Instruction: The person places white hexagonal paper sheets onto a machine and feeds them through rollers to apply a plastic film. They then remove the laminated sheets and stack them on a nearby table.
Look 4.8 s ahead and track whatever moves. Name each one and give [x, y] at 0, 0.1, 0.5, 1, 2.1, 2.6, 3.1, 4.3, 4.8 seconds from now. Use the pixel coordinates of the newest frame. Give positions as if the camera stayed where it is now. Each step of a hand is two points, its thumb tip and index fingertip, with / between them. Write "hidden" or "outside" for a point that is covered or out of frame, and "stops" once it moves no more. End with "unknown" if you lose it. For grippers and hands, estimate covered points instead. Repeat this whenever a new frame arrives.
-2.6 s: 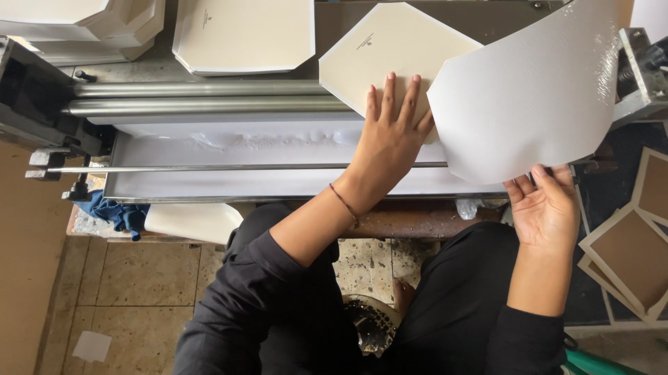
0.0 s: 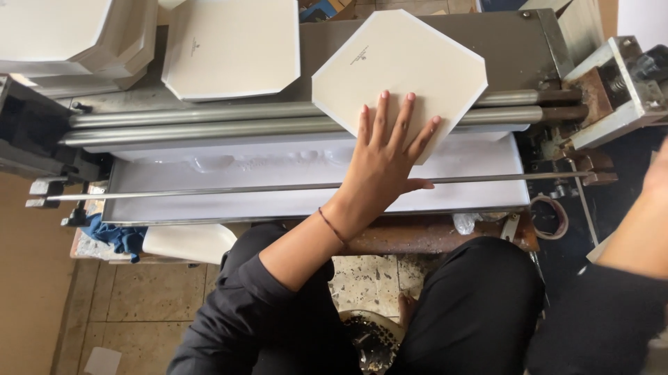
white octagonal paper sheet: [400, 83] [398, 87] [403, 89] [371, 48] [394, 140] [393, 215] [547, 129] [632, 102] [636, 65]
left hand: [431, 186]/[441, 116] [431, 186]/[441, 116] [442, 195]/[446, 121] [427, 86]/[393, 76] [304, 57]/[271, 40] [310, 98]/[263, 48] [281, 50]/[269, 63] [281, 74]/[275, 50] [283, 77]/[276, 49]

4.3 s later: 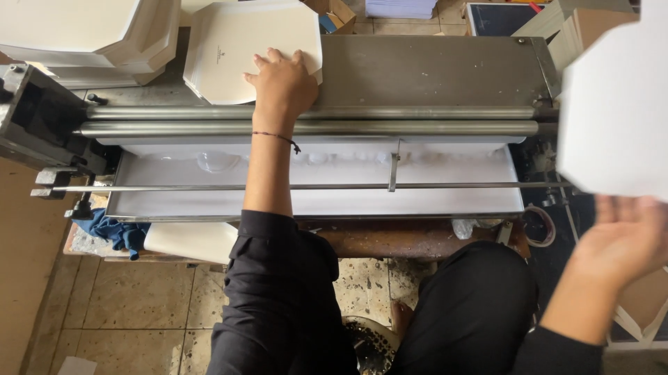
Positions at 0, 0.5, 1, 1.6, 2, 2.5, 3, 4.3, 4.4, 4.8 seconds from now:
white octagonal paper sheet: [621, 115] [620, 85] [620, 54] stops
white octagonal paper sheet: [253, 52] [254, 51] [268, 34] [379, 75] [393, 84] [397, 84] [397, 83] [396, 80] [396, 79] [397, 73]
left hand: [300, 77]/[294, 55] [301, 80]/[295, 54] [308, 51]/[312, 24] [406, 123]/[412, 96] [414, 128]/[427, 98] [418, 128]/[430, 99] [418, 128]/[430, 98] [428, 149]/[429, 96] [430, 152]/[429, 96] [438, 118]/[420, 80]

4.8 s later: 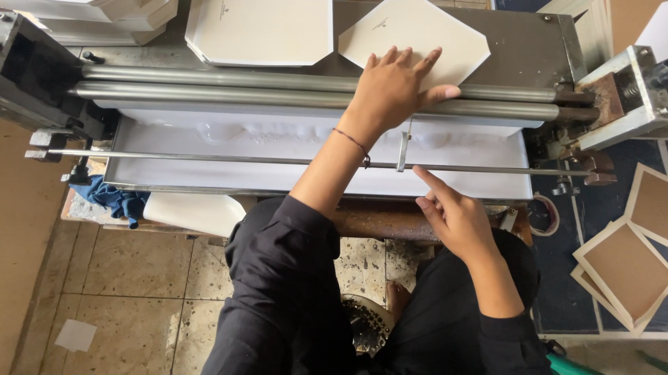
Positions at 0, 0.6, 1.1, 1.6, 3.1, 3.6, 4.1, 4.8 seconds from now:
white octagonal paper sheet: [413, 44] [398, 32] [407, 41] [645, 31] stops
white octagonal paper sheet: [260, 21] [260, 21] [260, 21] [260, 21] [253, 27] [254, 24] [345, 8] [398, 45]
left hand: [453, 95]/[437, 53] [449, 83]/[405, 79] [431, 74]/[394, 83] [423, 49]/[391, 48] [302, 32]/[299, 52] [305, 39]/[300, 53] [368, 34]/[377, 35] [425, 64]/[406, 72]
right hand: [421, 202]/[420, 169] [428, 201]/[426, 170] [431, 201]/[426, 173] [440, 190]/[445, 169] unknown

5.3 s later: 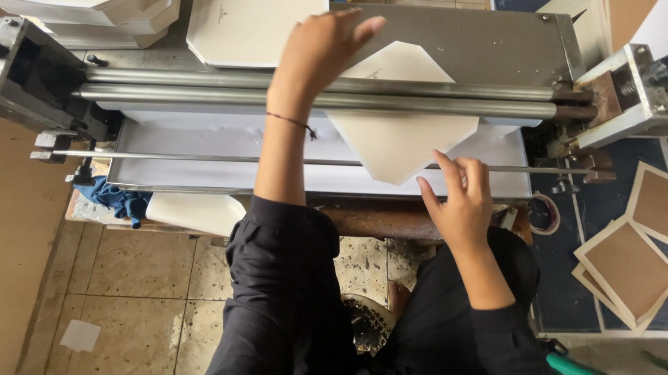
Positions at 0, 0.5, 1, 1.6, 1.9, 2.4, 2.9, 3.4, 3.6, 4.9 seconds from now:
white octagonal paper sheet: [402, 115] [407, 172] [536, 98] [534, 100] [517, 101] [497, 104] [501, 107] [508, 107] [512, 110] [600, 117]
white octagonal paper sheet: [256, 23] [256, 23] [259, 20] [271, 24] [272, 24] [276, 18] [269, 22] [269, 20] [269, 20] [268, 14]
left hand: [381, 24]/[348, 46] [304, 26]/[274, 37] [326, 62]/[299, 49] [325, 51]/[299, 43] [327, 58]/[300, 28] [303, 22]/[283, 41] [293, 40]/[292, 37] [291, 35]/[294, 43] [288, 42]/[295, 42] [292, 34]/[294, 40]
right hand: [426, 175]/[436, 157] [477, 195]/[460, 198] [560, 165]/[572, 166] [520, 167]/[534, 171] [512, 168]/[527, 171] [505, 171]/[516, 171] [508, 173]/[518, 172] [510, 175]/[517, 171] [509, 176]/[517, 167] [586, 177]/[609, 173]

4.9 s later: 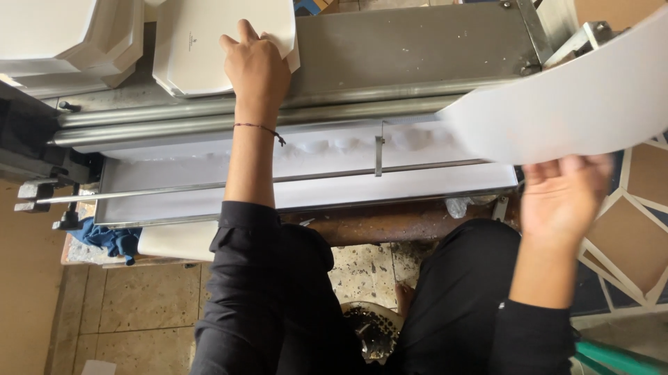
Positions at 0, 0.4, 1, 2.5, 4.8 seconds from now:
white octagonal paper sheet: [564, 104] [611, 64] [649, 30] stops
white octagonal paper sheet: [224, 44] [225, 38] [222, 39] [380, 44] [534, 76]
left hand: [260, 56]/[262, 62] [259, 55]/[262, 58] [263, 45]/[260, 35] [400, 70]/[369, 54] unknown

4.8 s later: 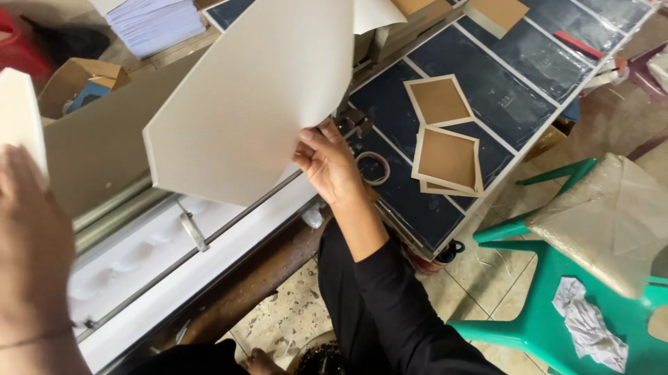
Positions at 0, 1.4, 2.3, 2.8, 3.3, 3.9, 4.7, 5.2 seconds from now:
white octagonal paper sheet: [256, 104] [272, 103] [348, 72] [398, 55] outside [266, 24] stops
white octagonal paper sheet: hidden [112, 167] [112, 175] [112, 173] [110, 169] [116, 165] [127, 160] [116, 160]
right hand: [305, 136]/[321, 130] [309, 133]/[317, 124] [348, 112]/[353, 105] [431, 81]/[435, 78] outside [296, 140]/[298, 120] [228, 248]/[240, 260] [242, 253]/[247, 265]

